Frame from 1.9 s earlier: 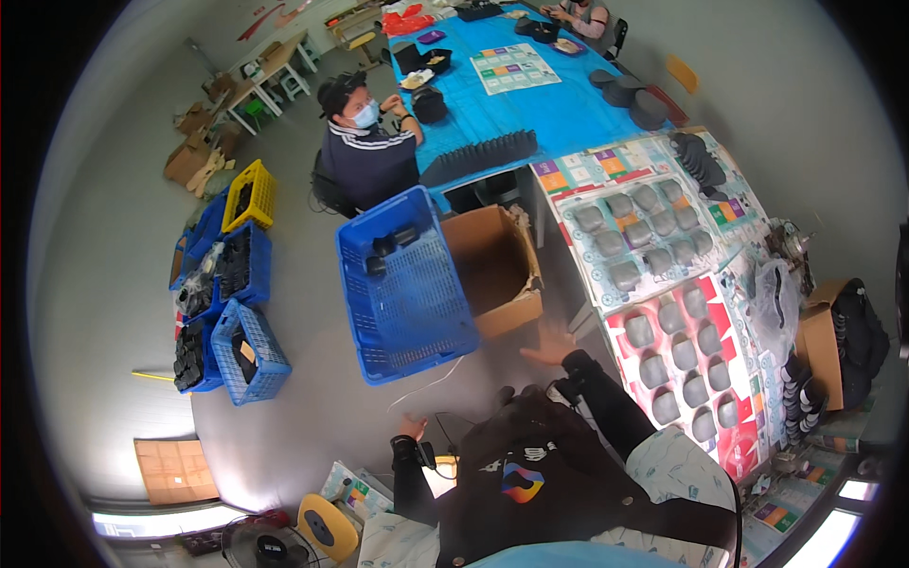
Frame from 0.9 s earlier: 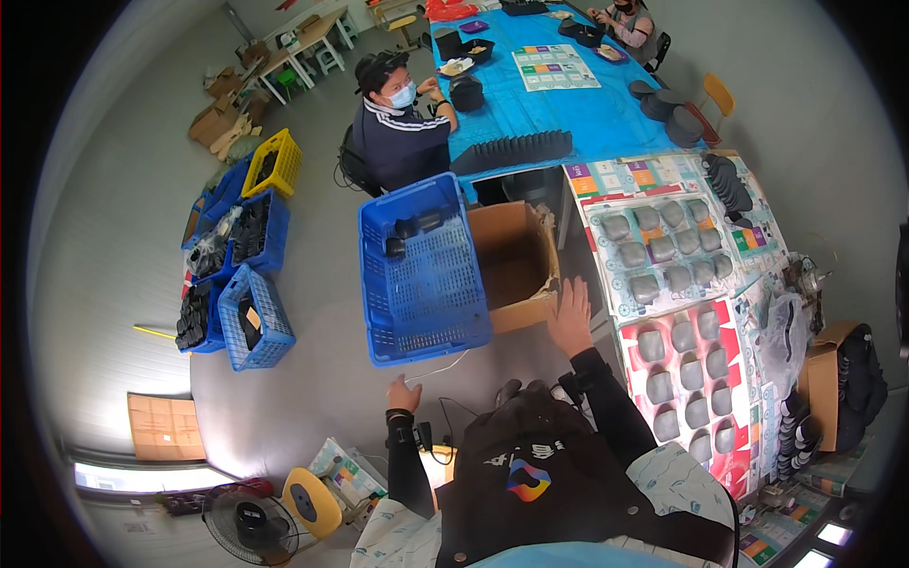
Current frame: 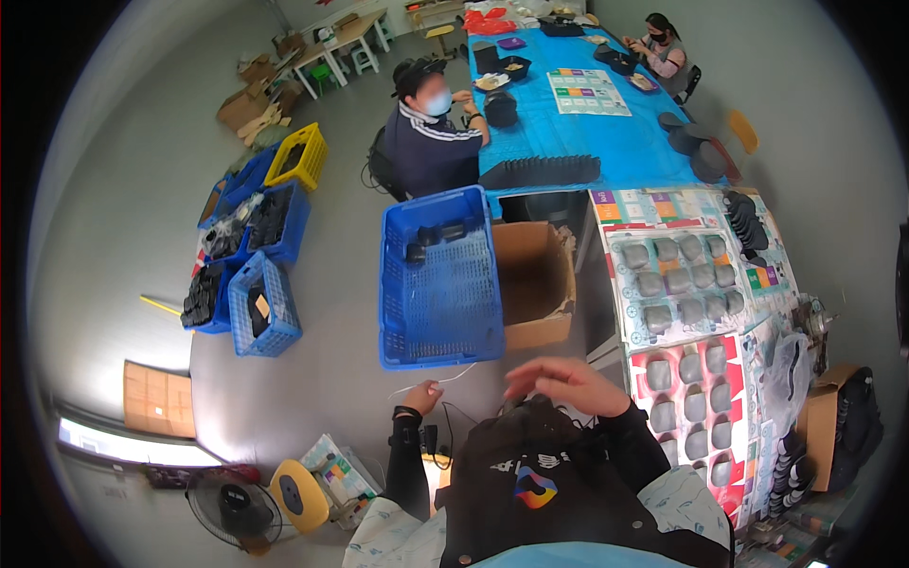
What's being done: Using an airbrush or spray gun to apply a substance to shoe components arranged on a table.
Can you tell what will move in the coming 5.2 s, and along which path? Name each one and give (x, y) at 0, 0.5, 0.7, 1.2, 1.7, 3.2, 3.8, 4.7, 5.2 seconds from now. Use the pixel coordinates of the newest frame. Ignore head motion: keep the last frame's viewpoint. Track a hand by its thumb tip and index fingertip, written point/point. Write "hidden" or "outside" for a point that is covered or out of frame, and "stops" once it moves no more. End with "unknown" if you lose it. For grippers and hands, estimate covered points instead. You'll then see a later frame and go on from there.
left hand: (443, 387)/(436, 381) (440, 385)/(426, 364) (443, 381)/(430, 355) (459, 388)/(450, 381) (463, 385)/(454, 379) (472, 412)/(471, 417) (466, 439)/(461, 438) (420, 450)/(420, 448) (435, 426)/(417, 410)
right hand: (539, 387)/(510, 378) (554, 365)/(555, 367) (577, 384)/(583, 386) (595, 438)/(600, 439) (588, 413)/(585, 421) (565, 412)/(568, 415) (560, 431)/(564, 432) (519, 464)/(516, 464) (515, 437)/(545, 423)

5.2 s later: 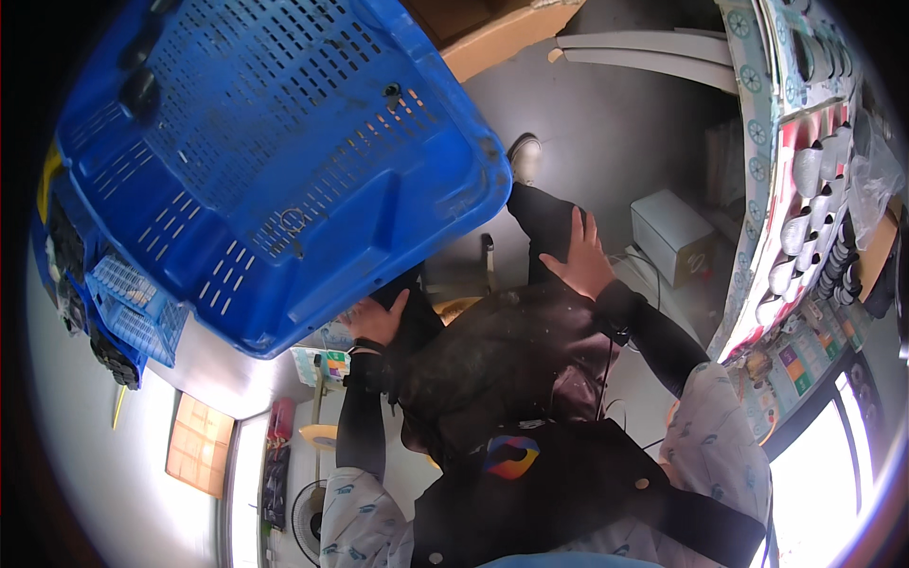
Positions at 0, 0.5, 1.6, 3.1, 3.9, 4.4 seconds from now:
left hand: (404, 293)/(358, 283) (389, 282)/(334, 272) (403, 453)/(410, 459) (361, 292)/(302, 276) (327, 230)/(305, 234) (364, 341)/(280, 370)
right hand: (546, 254)/(582, 207) (546, 252)/(584, 205) (714, 326)/(719, 322) (504, 239)/(532, 190) (499, 214)/(527, 173) (500, 212)/(528, 171)

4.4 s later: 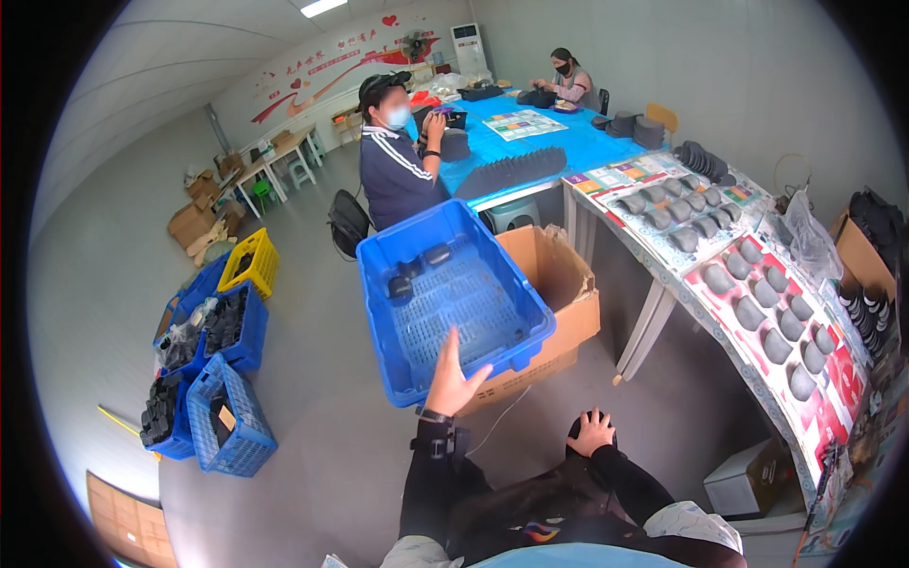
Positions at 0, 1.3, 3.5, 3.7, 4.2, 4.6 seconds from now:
left hand: (482, 361)/(457, 324) (477, 393)/(454, 356) (484, 462)/(471, 468) (452, 456)/(441, 452) (347, 432)/(345, 437) (479, 479)/(482, 480)
right hand: (569, 437)/(586, 409) (571, 439)/(587, 410) (566, 439)/(583, 410) (565, 439)/(580, 411) (582, 318)/(589, 306) (505, 345)/(502, 301)

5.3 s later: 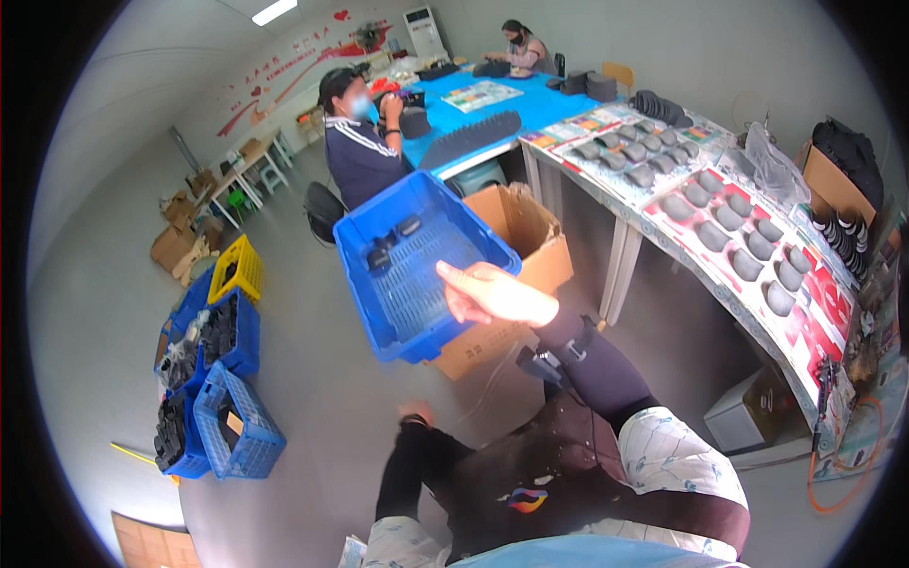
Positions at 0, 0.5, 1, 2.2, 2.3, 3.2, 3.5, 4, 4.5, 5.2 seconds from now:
left hand: (424, 411)/(421, 409) (343, 439)/(340, 431) (290, 412)/(288, 397) (246, 395)/(216, 360) (218, 426)/(170, 370) unknown
right hand: (446, 261)/(473, 314) (501, 312)/(515, 311) (389, 460)/(375, 420) (551, 230)/(531, 177) (566, 217)/(546, 159) (542, 229)/(528, 194) (521, 303)/(511, 293) (551, 389)/(566, 343) (480, 399)/(454, 358) (474, 415)/(440, 379)

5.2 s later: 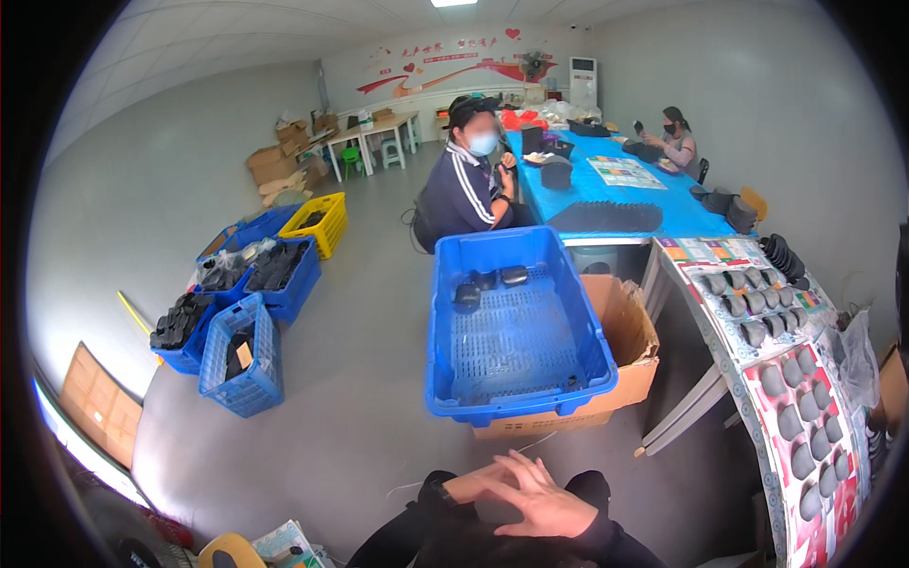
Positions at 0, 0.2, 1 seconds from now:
left hand: (510, 480)/(528, 465) (488, 439)/(531, 428) (478, 497)/(474, 492)
right hand: (503, 520)/(490, 473) (507, 489)/(514, 433) (553, 502)/(570, 469)

